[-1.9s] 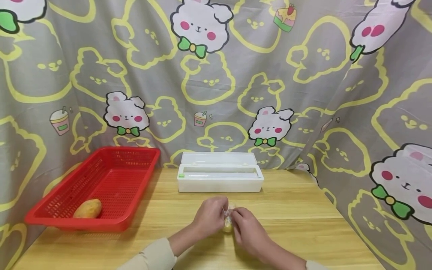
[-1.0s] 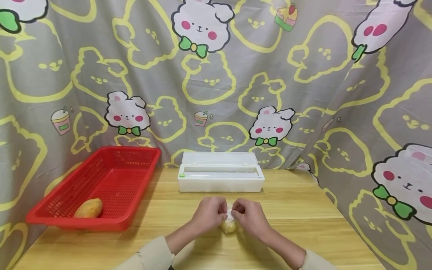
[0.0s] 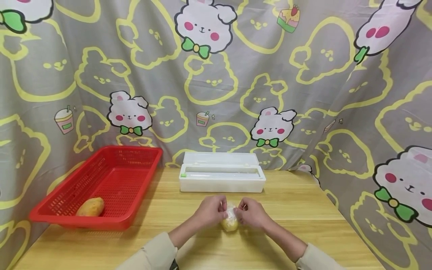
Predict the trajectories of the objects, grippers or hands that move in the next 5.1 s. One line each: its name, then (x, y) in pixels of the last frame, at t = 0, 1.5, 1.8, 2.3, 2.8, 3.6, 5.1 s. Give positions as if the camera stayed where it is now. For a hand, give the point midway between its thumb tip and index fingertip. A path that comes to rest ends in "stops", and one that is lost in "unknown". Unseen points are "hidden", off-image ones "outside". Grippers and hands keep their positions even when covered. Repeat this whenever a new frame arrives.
left hand: (226, 216) (228, 225) (228, 224) (227, 204) (219, 206) (220, 212) (219, 212)
right hand: (237, 213) (234, 211) (235, 210) (233, 201) (231, 209) stops

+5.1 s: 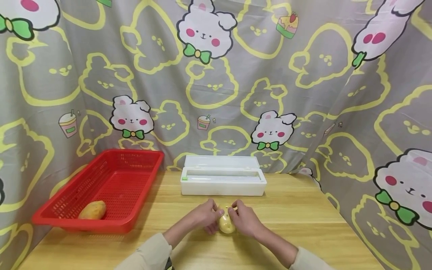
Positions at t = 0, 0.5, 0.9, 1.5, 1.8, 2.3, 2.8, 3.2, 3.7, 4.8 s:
potato in cling film: (227, 222) (225, 216) (249, 204) (282, 200) (284, 202) (285, 203) (285, 204) (286, 204) (287, 201) (287, 201)
left hand: (220, 214) (216, 210) (210, 209) (208, 212) (208, 212) (207, 211) (207, 211) (206, 208) (198, 180) (192, 179)
right hand: (230, 210) (224, 214) (250, 205) (283, 196) (286, 197) (287, 198) (287, 197) (286, 194) (273, 177) (251, 176)

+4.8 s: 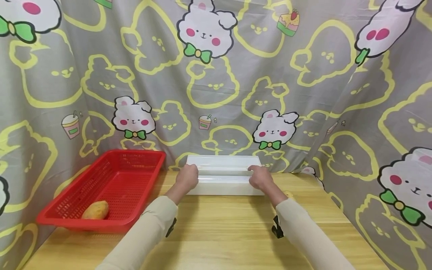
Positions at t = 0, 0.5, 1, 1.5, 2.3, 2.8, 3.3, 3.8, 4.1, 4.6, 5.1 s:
sheet of clear cling film: (224, 176) (222, 175) (224, 173) (224, 172) (225, 171) (223, 171) (222, 170) (220, 170) (219, 168) stops
left hand: (193, 179) (193, 178) (194, 174) (193, 173) (191, 171) (190, 169) (189, 170) (187, 167) (185, 165) (183, 162) (181, 158)
right hand: (253, 175) (250, 178) (254, 176) (255, 176) (258, 178) (255, 173) (254, 175) (252, 172) (251, 168) (253, 165) (254, 160)

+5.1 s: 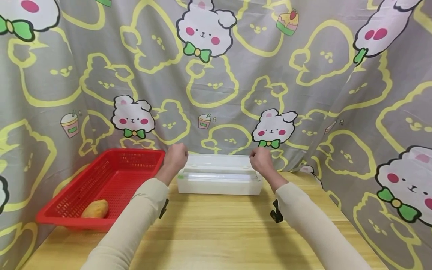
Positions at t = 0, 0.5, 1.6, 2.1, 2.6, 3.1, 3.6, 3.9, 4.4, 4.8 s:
sheet of clear cling film: (219, 164) (220, 163) (220, 156) (220, 154) (221, 151) (222, 148) (223, 146) (224, 144) stops
left hand: (181, 158) (180, 153) (181, 143) (180, 138) (178, 132) (179, 124) (179, 118) (179, 115) (177, 111) (176, 107)
right hand: (253, 159) (255, 155) (255, 140) (256, 135) (258, 130) (262, 126) (264, 121) (266, 118) (266, 114) (268, 110)

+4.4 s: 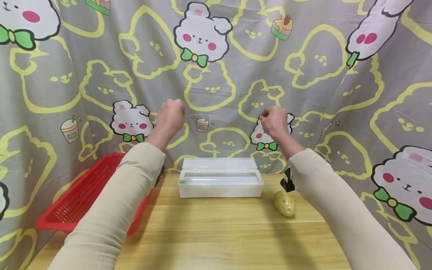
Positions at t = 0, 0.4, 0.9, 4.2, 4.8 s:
sheet of clear cling film: (221, 145) (222, 143) (221, 141) (226, 224) (225, 224)
left hand: (175, 114) (174, 111) (172, 108) (187, 267) (189, 261)
right hand: (262, 116) (264, 112) (265, 109) (269, 260) (263, 255)

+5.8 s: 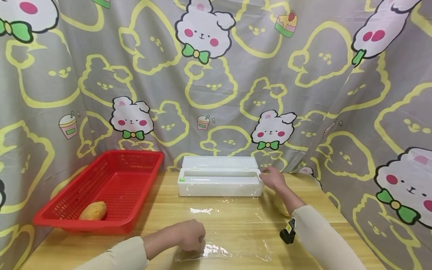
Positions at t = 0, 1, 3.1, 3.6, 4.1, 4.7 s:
yellow-brown potato: (93, 211) (93, 211) (96, 214) (95, 215) (109, 186) (194, 182)
left hand: (197, 251) (199, 236) (105, 213) (100, 217) (112, 185) (196, 183)

